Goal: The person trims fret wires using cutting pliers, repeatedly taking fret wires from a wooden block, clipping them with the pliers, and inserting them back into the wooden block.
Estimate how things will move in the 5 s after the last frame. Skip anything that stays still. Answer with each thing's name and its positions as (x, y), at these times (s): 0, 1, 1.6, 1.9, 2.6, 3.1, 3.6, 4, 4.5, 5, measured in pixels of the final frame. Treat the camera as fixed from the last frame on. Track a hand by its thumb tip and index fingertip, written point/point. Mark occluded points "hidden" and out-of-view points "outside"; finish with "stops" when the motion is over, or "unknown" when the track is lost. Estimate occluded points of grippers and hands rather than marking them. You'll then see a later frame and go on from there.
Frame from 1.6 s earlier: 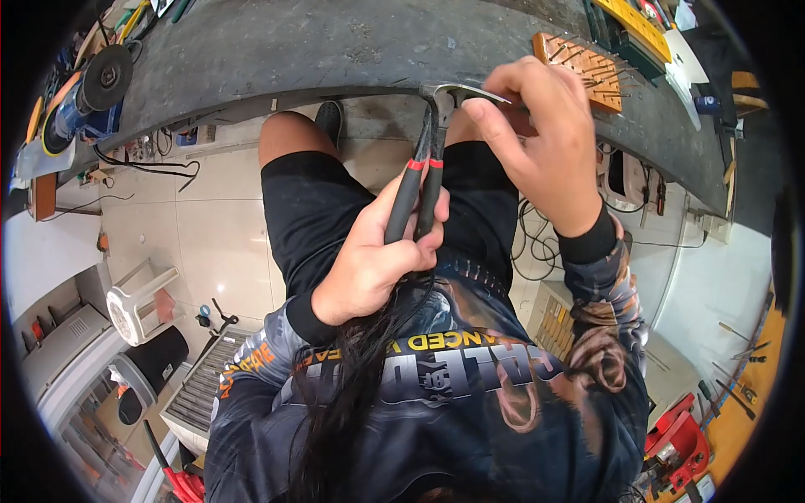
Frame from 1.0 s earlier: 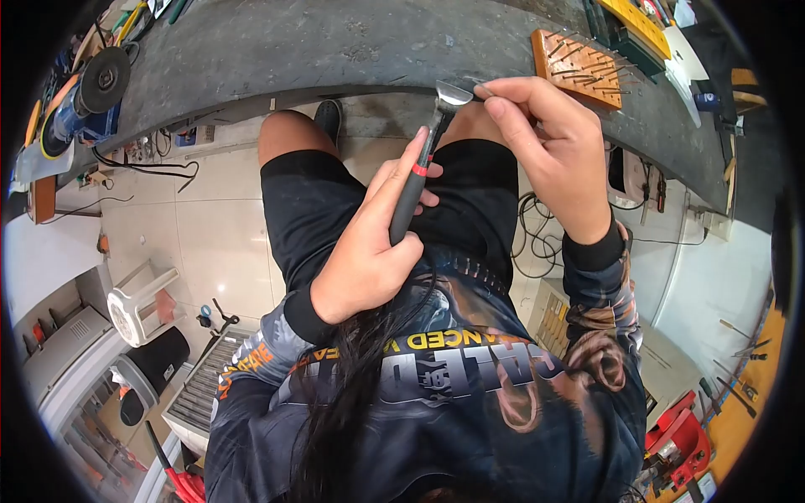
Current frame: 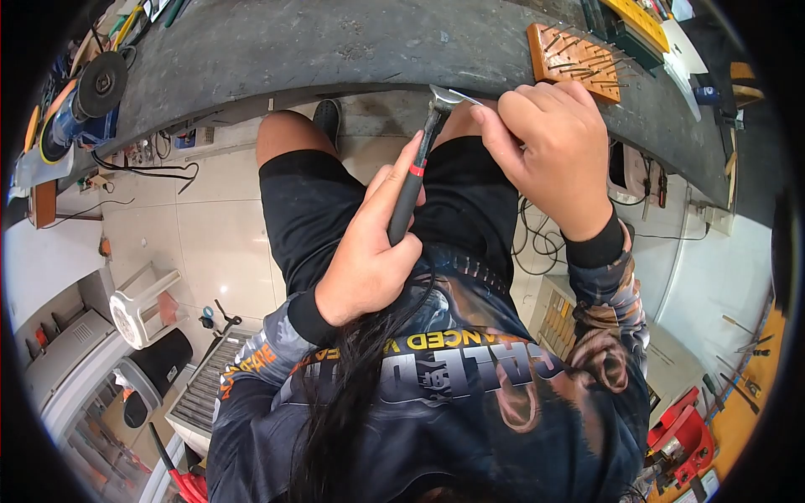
thin silver fret wire: (473, 101) (478, 101) (472, 96) (463, 99) (616, 57) (594, 49) (594, 46) hidden hidden hidden
thin silver fret wire: hidden hidden hidden hidden hidden hidden hidden hidden (575, 43) (594, 31)
left hand: (405, 239)/(416, 139) (408, 242)/(418, 137) (401, 237)/(411, 139) (405, 239)/(410, 144) (420, 252)/(440, 153) (412, 247)/(430, 152) (409, 243)/(429, 154) unknown
right hand: (479, 112)/(515, 129) (485, 115)/(469, 93) (479, 111)/(513, 120) (464, 111)/(501, 128) (626, 73)/(631, 67) (608, 49)/(615, 48) (607, 42)/(615, 40) (596, 51)/(604, 46) (589, 40)/(596, 36) (647, 32)/(650, 37)

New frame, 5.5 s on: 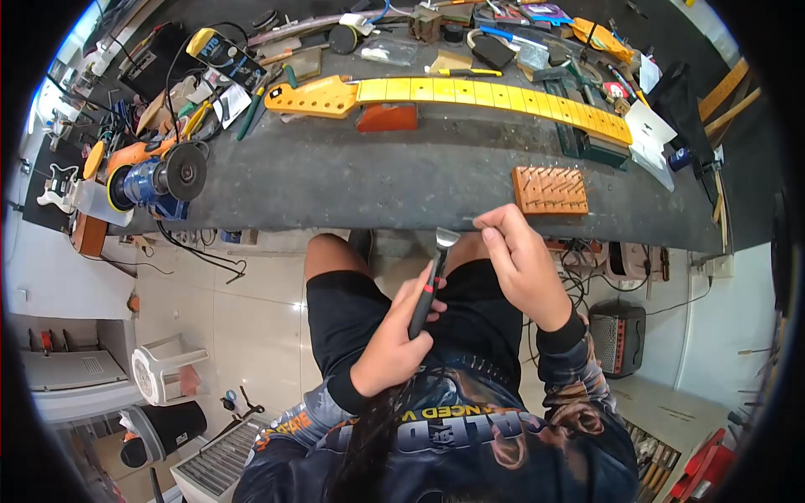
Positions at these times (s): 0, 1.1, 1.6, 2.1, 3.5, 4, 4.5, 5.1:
thin silver fret wire: (470, 220) (466, 239) (461, 238) (456, 233) (456, 228) (473, 218) (461, 236) (461, 240)
right hand: (488, 232)/(484, 221) (472, 249)/(483, 247) (470, 247)/(494, 254) (469, 241)/(484, 241) (463, 238)/(477, 232) (478, 229)/(476, 222) (471, 248)/(471, 237) (470, 252)/(472, 243)

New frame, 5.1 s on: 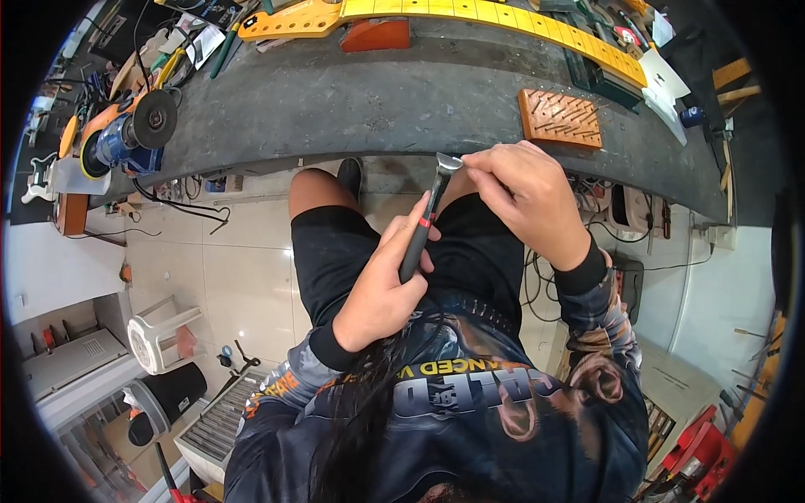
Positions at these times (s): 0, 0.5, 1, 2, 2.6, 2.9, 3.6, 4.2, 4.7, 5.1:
black and red cutting pliers: (426, 219) (420, 217) (421, 218) (428, 222) (427, 222) (423, 218) (420, 210) (422, 211) (414, 210) (404, 211)
thin silver fret wire: (464, 161) (460, 158) (455, 160) (463, 162) (458, 161) (455, 155) (586, 98) (562, 104) hidden hidden
right hand: (475, 176)/(478, 166) (468, 172)/(497, 178) (462, 169)/(490, 185) (476, 178)/(462, 162) (460, 173)/(490, 183) (467, 165)/(494, 172) (595, 99)/(601, 95) (574, 103)/(581, 98) (578, 94)/(586, 85) (544, 101)/(547, 94)

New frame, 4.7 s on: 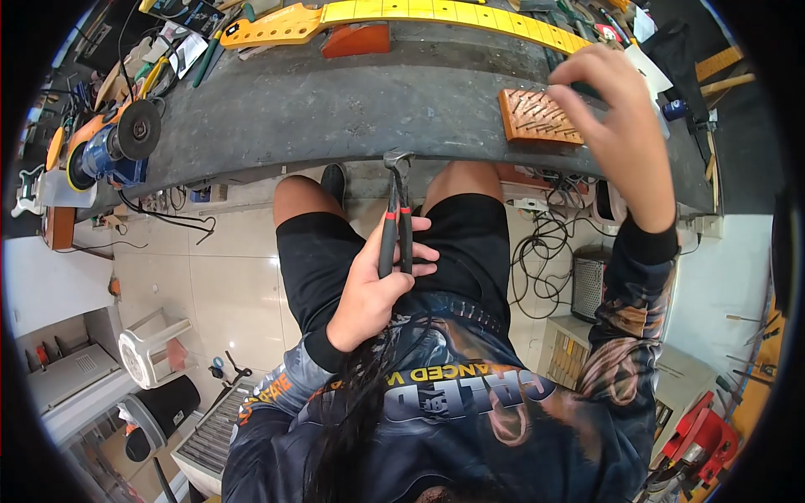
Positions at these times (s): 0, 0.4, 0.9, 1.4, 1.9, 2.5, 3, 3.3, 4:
black and red cutting pliers: (398, 214) (387, 215) (79, 311) hidden hidden hidden hidden hidden hidden
left hand: (407, 284)/(413, 210) (400, 282)/(404, 208) (53, 273)/(44, 211) unknown
right hand: (558, 92)/(566, 82) (524, 100)/(527, 94) unknown

